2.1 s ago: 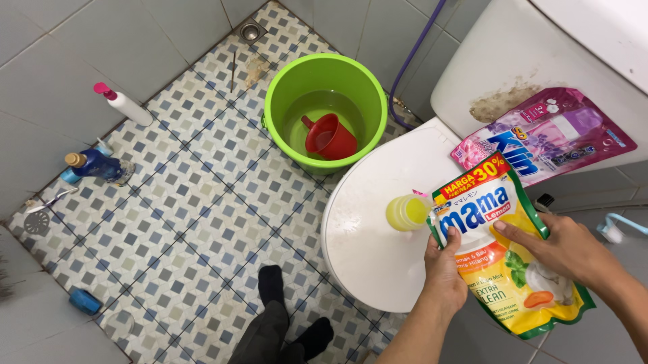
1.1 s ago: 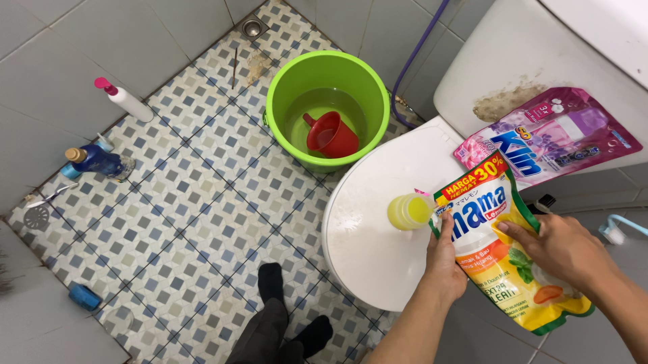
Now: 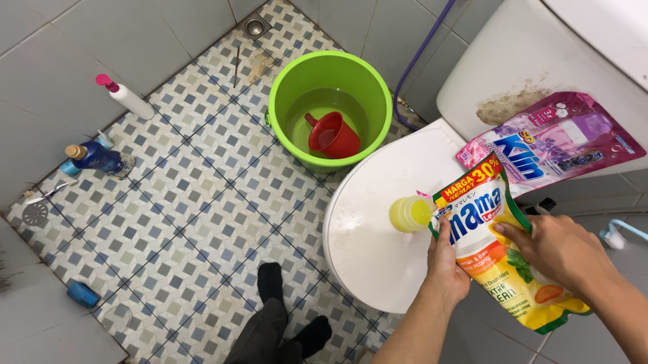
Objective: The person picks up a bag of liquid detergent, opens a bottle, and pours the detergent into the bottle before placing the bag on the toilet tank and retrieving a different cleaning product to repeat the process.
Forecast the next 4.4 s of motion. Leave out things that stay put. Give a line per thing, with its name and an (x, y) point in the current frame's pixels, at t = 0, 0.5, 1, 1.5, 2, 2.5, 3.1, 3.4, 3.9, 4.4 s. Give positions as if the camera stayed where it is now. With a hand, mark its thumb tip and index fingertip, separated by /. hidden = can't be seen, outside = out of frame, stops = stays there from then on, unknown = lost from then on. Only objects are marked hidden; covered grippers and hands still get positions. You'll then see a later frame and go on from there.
yellow Mama Lemon detergent pouch: (502, 247) (504, 246) (506, 243) (514, 245) (514, 244) (514, 245) (515, 247) (516, 244) stops
right hand: (499, 229)/(536, 248) (500, 228)/(531, 238) (501, 223)/(523, 234) (493, 249)/(545, 230) (496, 244)/(535, 217) (497, 242)/(531, 236) (500, 241)/(521, 227) (498, 241)/(534, 218) (497, 228)/(545, 240) (502, 234)/(538, 233)

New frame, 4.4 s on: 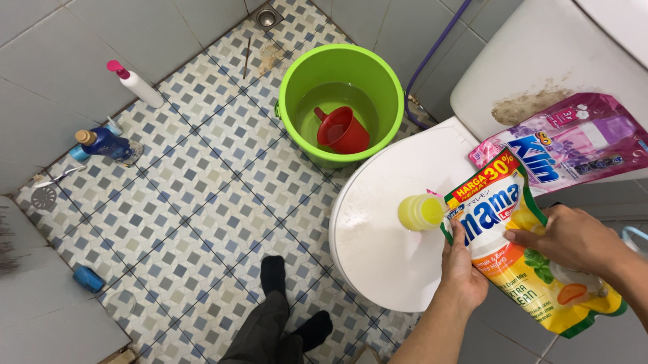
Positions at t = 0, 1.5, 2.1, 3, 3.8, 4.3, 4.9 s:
right hand: (508, 239)/(544, 240) (512, 237)/(536, 229) (513, 233)/(541, 223) (502, 229)/(525, 227) (498, 226)/(539, 231) (504, 225)/(541, 226) (506, 222)/(538, 234)

